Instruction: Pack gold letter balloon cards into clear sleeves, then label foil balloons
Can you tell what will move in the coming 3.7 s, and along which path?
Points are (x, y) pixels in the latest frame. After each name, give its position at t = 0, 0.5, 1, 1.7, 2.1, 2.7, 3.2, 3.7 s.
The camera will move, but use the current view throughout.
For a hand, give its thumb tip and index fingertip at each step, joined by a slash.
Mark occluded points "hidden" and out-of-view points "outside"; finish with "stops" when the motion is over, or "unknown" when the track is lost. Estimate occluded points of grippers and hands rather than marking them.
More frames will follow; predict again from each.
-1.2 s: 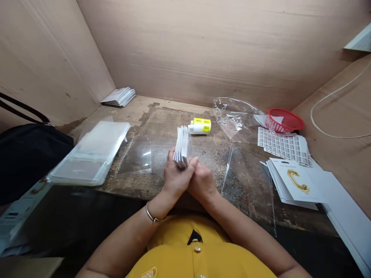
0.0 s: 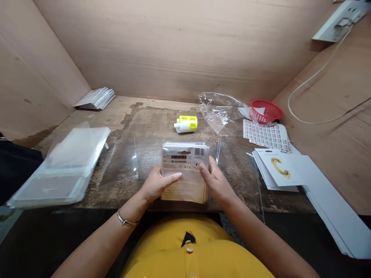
stack of balloon cards: (185, 171) (205, 188) (339, 201) (326, 206) (333, 208) (276, 194) (201, 194) (192, 195)
clear plastic sleeve: (238, 170) (238, 170) (239, 177) (235, 167) (240, 165) (180, 165) (164, 147) (165, 148)
left hand: (182, 175)/(183, 166) (206, 188)/(206, 180) (233, 185)/(235, 182) (233, 183)/(233, 179) (237, 171)/(232, 174) (176, 177)/(176, 172) (172, 167)/(175, 168) (163, 168)/(167, 172)
right hand: (195, 166)/(195, 156) (215, 183)/(215, 174) (353, 207)/(354, 195) (345, 210)/(340, 199) (352, 214)/(345, 202) (288, 193)/(282, 179) (203, 185)/(199, 177) (194, 186)/(191, 179)

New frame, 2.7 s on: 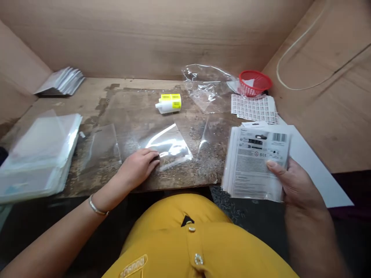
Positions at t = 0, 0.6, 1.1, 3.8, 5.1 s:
stack of balloon cards: (256, 163) (185, 172) (176, 173) hidden (163, 166)
clear plastic sleeve: (164, 147) (146, 131) (147, 131) (141, 123) (145, 106)
left hand: (160, 159)/(160, 154) (157, 150)/(160, 150) (147, 152)/(151, 155) (142, 143)/(155, 133) (132, 150)/(126, 138)
right hand: (267, 160)/(263, 148) (186, 163)/(184, 157) (176, 164)/(175, 159) unknown

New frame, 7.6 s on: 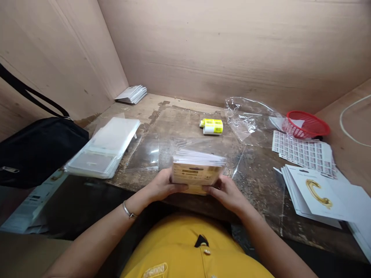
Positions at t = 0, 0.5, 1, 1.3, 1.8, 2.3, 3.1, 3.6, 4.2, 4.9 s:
stack of balloon cards: (197, 171) (191, 175) (190, 167) (187, 161) (188, 158) (184, 154) (180, 152) (188, 151) (190, 152) (192, 154)
clear plastic sleeve: (198, 158) (191, 173) (190, 167) (187, 162) (187, 161) (183, 159) (180, 157) (185, 156) (189, 159) (192, 160)
left hand: (189, 189)/(192, 176) (187, 172)/(187, 171) (195, 217)/(202, 202) (197, 213)/(199, 196) (199, 214)/(198, 193) (199, 216)/(198, 193) (206, 217)/(197, 184) (207, 215)/(201, 184) (185, 157)/(176, 146) (201, 209)/(200, 189)
right hand: (204, 189)/(200, 179) (204, 178)/(202, 175) (197, 184)/(198, 175) (192, 179)/(190, 177) (194, 176)/(188, 165) (189, 168)/(185, 160) (187, 168)/(188, 169) (173, 162)/(172, 162) (201, 154)/(205, 146) (200, 174)/(198, 164)

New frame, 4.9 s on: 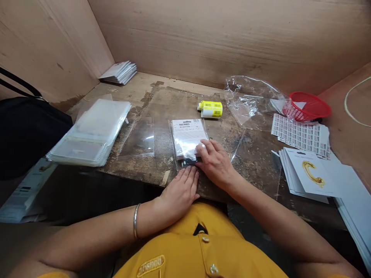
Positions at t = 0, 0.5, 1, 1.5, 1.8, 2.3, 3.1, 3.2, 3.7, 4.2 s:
left hand: (199, 193)/(198, 174) (200, 189)/(197, 171) (186, 162)/(189, 158) (174, 168)/(185, 165) (182, 167)/(186, 164) (177, 173)/(186, 169) (177, 175)/(187, 171) stops
right hand: (198, 159)/(196, 149) (194, 153)/(194, 151) (203, 165)/(196, 154) (198, 177)/(189, 168) (198, 168)/(192, 162) (197, 171)/(194, 162) (192, 182)/(190, 182) (192, 182)/(191, 184) (189, 184)/(185, 181) (190, 181)/(189, 182)

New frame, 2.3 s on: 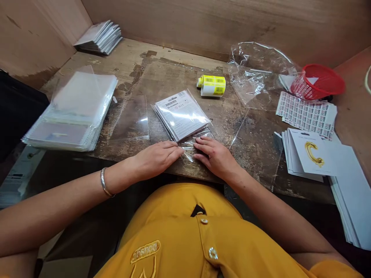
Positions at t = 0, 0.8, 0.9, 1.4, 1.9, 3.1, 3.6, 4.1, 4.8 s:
stack of balloon cards: (181, 115) (181, 115) (181, 115) (181, 115) (181, 115) (181, 115) (181, 115) (181, 115) (189, 125)
clear plastic sleeve: (184, 122) (185, 123) (184, 123) (184, 124) (183, 123) (193, 128) (194, 131) (188, 130) (189, 127)
left hand: (175, 156)/(185, 153) (175, 159)/(185, 154) (172, 159)/(185, 155) (173, 162)/(185, 157) (174, 161)/(185, 156) (179, 157)/(181, 160) (175, 151)/(178, 152) (176, 155)/(180, 156) (174, 150)/(177, 149)
right hand: (196, 154)/(192, 145) (191, 165)/(189, 166) (191, 165)/(190, 167) (187, 167)/(184, 165) (189, 165)/(188, 165) unknown

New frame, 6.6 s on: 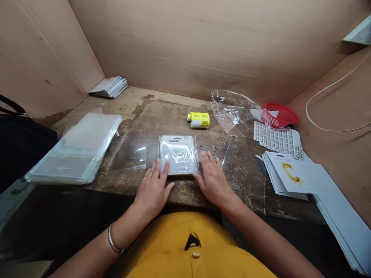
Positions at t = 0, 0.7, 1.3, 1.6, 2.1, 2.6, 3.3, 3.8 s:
yellow barcode label: hidden hidden (207, 117) (209, 114) (210, 114) (209, 117) (229, 116) (183, 153)
left hand: (172, 179)/(169, 160) (198, 121)/(195, 113) (201, 117)/(201, 116) (204, 112)/(204, 112) (211, 115)/(210, 114) (207, 114)/(209, 115) (189, 133)/(191, 127) (174, 172)/(181, 166)
right hand: (191, 173)/(195, 156) (202, 117)/(207, 118) (208, 118)/(208, 119) (210, 117)/(212, 121) (211, 114)/(209, 112) (210, 116)/(209, 117) (229, 119)/(230, 119) (183, 150)/(186, 154)

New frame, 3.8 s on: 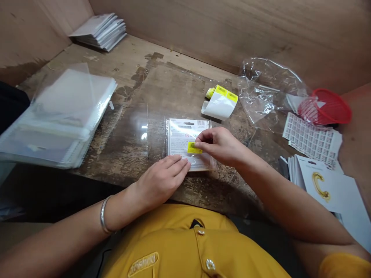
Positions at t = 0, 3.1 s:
left hand: (182, 173)/(190, 165) outside

